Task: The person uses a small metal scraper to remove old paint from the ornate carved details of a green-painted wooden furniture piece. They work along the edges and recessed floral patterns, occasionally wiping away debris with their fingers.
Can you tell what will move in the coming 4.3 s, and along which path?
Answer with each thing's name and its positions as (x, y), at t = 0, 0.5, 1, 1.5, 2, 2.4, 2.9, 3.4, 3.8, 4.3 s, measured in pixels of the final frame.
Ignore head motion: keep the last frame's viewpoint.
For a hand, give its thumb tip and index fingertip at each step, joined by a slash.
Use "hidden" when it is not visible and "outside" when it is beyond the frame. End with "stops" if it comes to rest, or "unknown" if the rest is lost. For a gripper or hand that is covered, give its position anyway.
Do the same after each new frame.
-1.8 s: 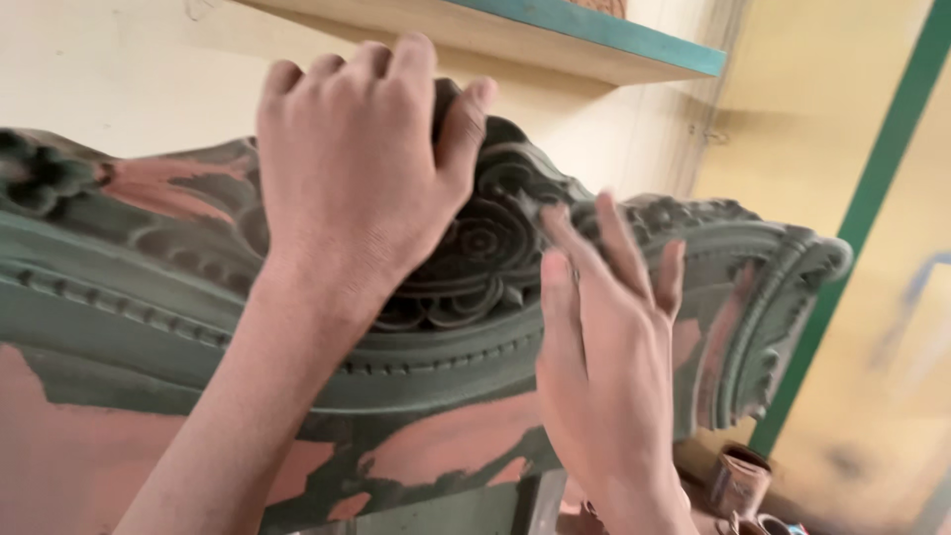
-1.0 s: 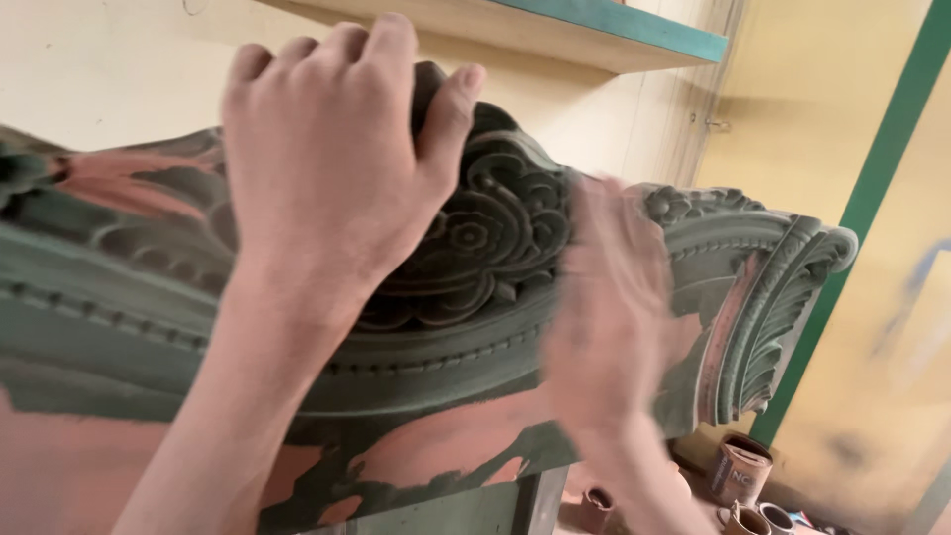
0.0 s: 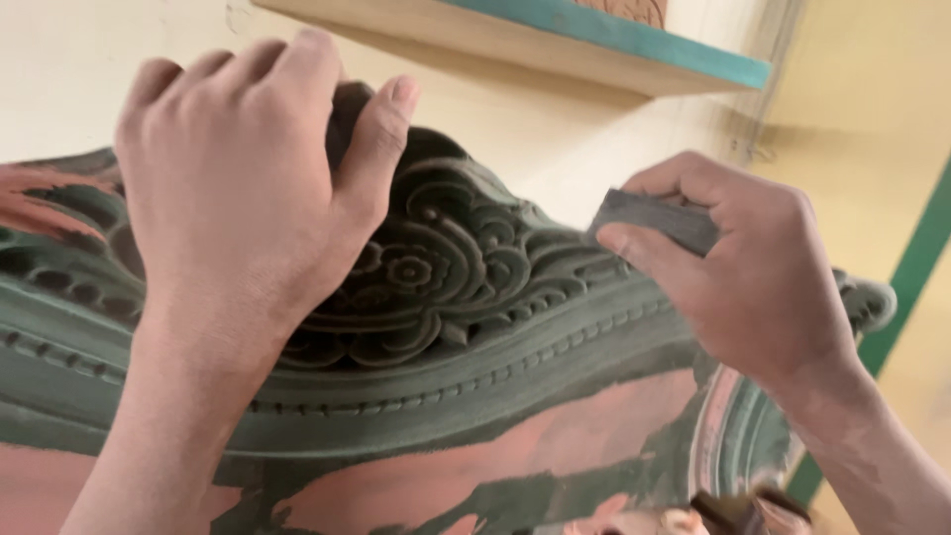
small flat gray scraper (folded sandpaper-like piece): (654, 223) (637, 225) (598, 240) (569, 236) (587, 240) (530, 244) (534, 240) (539, 236) (544, 232) hidden
left hand: (396, 83)/(317, 125) (387, 70)/(310, 120) (367, 94)/(325, 102) (352, 94)/(324, 115) (355, 76)/(315, 99) (385, 81)/(330, 89) (496, 173)/(454, 152) (488, 136)/(456, 117) (487, 133)/(453, 113) (493, 147)/(473, 148)
right hand: (614, 236)/(624, 202) (596, 237)/(604, 213) (589, 248)/(592, 244) (586, 228)/(580, 229) (603, 253)/(576, 227) (594, 239)/(579, 252) (578, 238)/(565, 243) (581, 219)/(548, 222) (566, 215)/(558, 210) (600, 219)/(585, 219)

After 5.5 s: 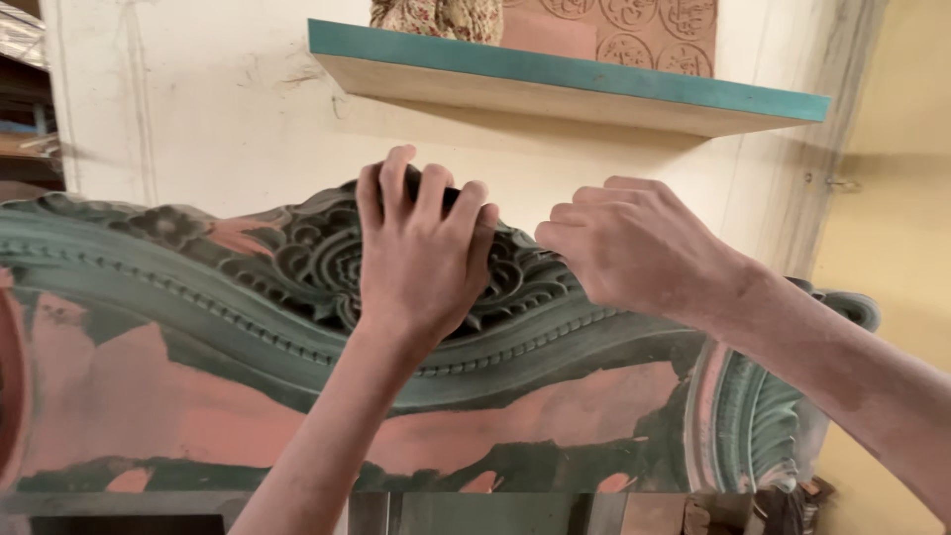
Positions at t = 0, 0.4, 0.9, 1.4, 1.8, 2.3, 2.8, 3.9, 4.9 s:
small flat gray scraper (folded sandpaper-like piece): (550, 254) (579, 243) (608, 243) (592, 249) (579, 254) (564, 259) (569, 267) (691, 239) (614, 266)
left hand: (486, 206)/(473, 193) (489, 203)/(476, 189) (490, 196)/(472, 182) (490, 200)/(472, 186) (485, 200)/(462, 193) (472, 202)/(456, 194) (482, 203)/(460, 197) (492, 231)/(480, 202) (541, 240)/(543, 235)
right hand: (562, 226)/(551, 248) (587, 237)/(580, 246) (603, 252)/(618, 244) (562, 247)/(562, 254) (562, 244)/(565, 254) (572, 243)/(575, 254) (574, 245)/(570, 257) (671, 246)/(682, 263) (640, 224)/(645, 252)

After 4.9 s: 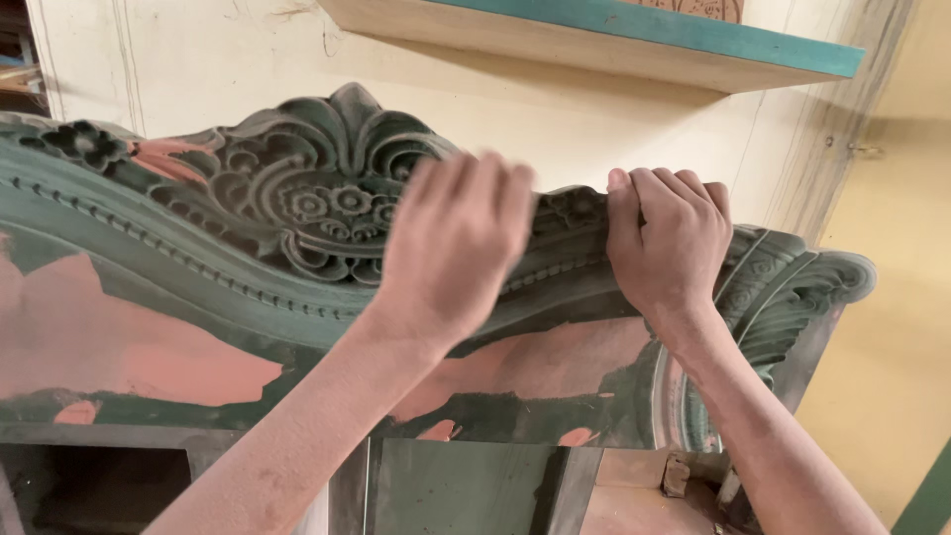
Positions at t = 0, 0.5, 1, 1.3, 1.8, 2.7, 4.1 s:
small flat gray scraper (folded sandpaper-like piece): (586, 217) (543, 230) (531, 232) (533, 232) (490, 206) hidden (515, 231)
left hand: (508, 186)/(512, 181) (515, 244)/(527, 215) (497, 241)/(510, 220) (497, 250)/(503, 243) (492, 217)/(468, 236) (481, 241)/(493, 199) (476, 232)/(488, 223)
right hand: (623, 173)/(629, 207) (622, 179)/(627, 203) (627, 185)/(629, 203) (628, 183)/(630, 201) (632, 185)/(631, 200) (628, 186)/(626, 198) (632, 193)/(625, 207)

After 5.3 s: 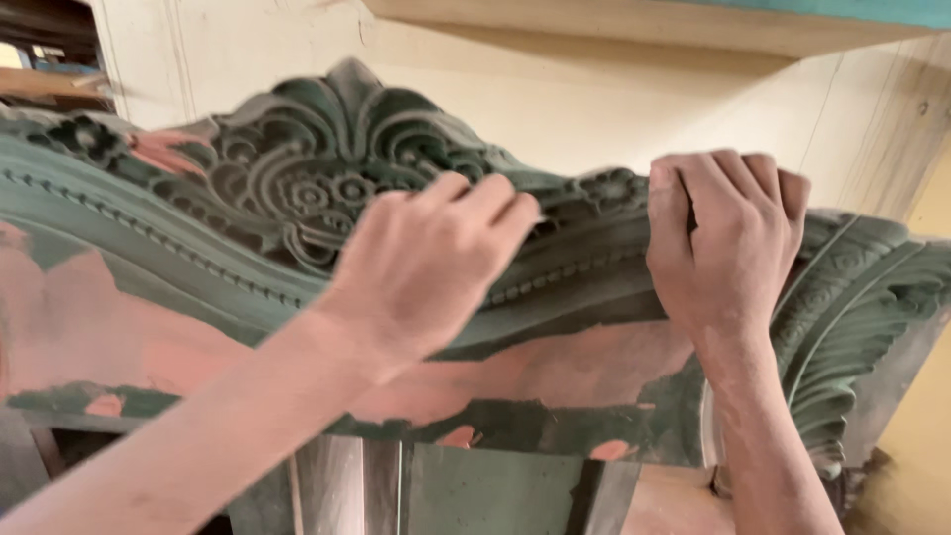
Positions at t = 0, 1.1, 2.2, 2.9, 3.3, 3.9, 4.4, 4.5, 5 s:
small flat gray scraper (folded sandpaper-like piece): (536, 218) hidden hidden hidden (470, 225) (512, 202) (437, 245) (457, 237) (501, 193)
left hand: (481, 223)/(511, 202) (533, 208)/(552, 202) (506, 234)/(521, 224) (494, 221)/(496, 207) (478, 228)/(452, 227) (505, 218)/(487, 199) (454, 245)/(422, 250) (461, 243)/(432, 248) (502, 200)/(467, 203)
right hand: (670, 172)/(663, 184) (680, 179)/(673, 185) (678, 196)/(669, 198) (677, 199)/(666, 206) (681, 200)/(668, 209) (678, 205)/(667, 212) (669, 205)/(659, 209) (670, 203)/(659, 208) (677, 199)/(666, 204)

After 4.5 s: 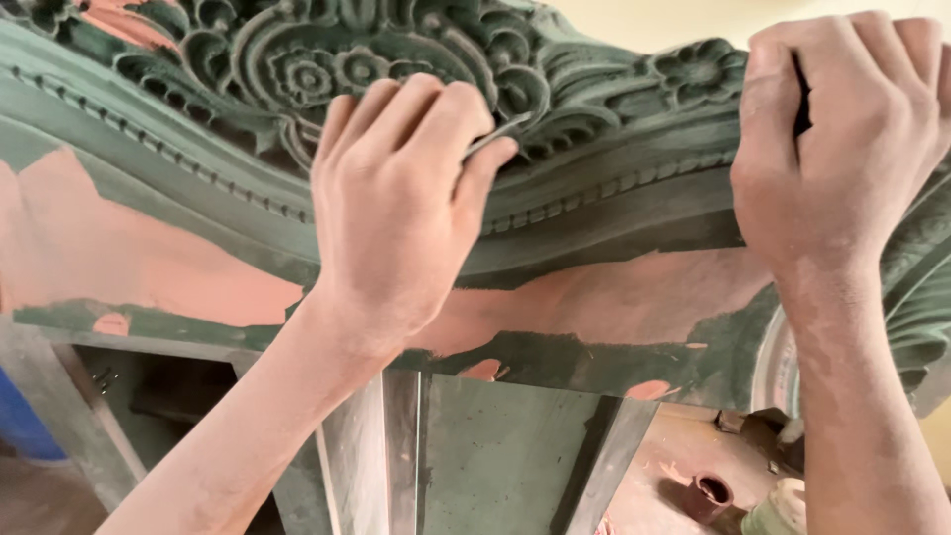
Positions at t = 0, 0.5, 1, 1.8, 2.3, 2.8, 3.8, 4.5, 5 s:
small flat gray scraper (folded sandpaper-like piece): (498, 134) (565, 68) (462, 288) (607, 224) (678, 172) (671, 179) (646, 207) (619, 184) (622, 184)
left hand: (502, 144)/(466, 148) (563, 81)/(517, 81) (478, 285)/(455, 293) (536, 402)/(594, 243) outside outside outside outside outside
right hand: (785, 95)/(764, 103) (797, 88)/(776, 97) (822, 71)/(798, 50) (596, 289)/(637, 259) (631, 198)/(667, 175) (658, 172)/(667, 146) (630, 188)/(634, 153) (605, 171)/(600, 164) (605, 174)/(597, 145)

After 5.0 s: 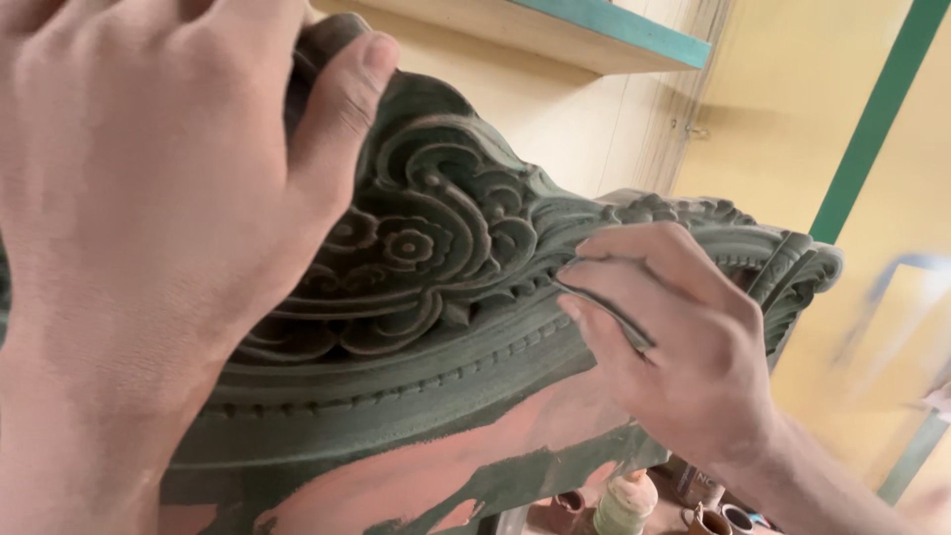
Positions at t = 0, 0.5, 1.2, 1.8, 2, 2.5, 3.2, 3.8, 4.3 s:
small flat gray scraper (folded sandpaper-like piece): (605, 309) (606, 278) (593, 274) (588, 294) (642, 275) (577, 302) (551, 309) (530, 315) (540, 308)
left hand: (326, 99)/(274, 80) (347, 80)/(284, 70) (335, 69)/(320, 58) (336, 53)/(293, 62) (325, 77)/(319, 66) (343, 94)/(296, 92) (322, 115)/(289, 114) (325, 111)/(300, 58) (311, 96)/(286, 41)
right hand: (576, 297)/(578, 276) (582, 304)/(585, 286) (562, 296)/(546, 278) (573, 304)/(551, 291) (609, 279)/(591, 282) (545, 337)/(532, 317) (540, 339)/(543, 292) (538, 340)/(496, 316) (536, 321)/(506, 310)

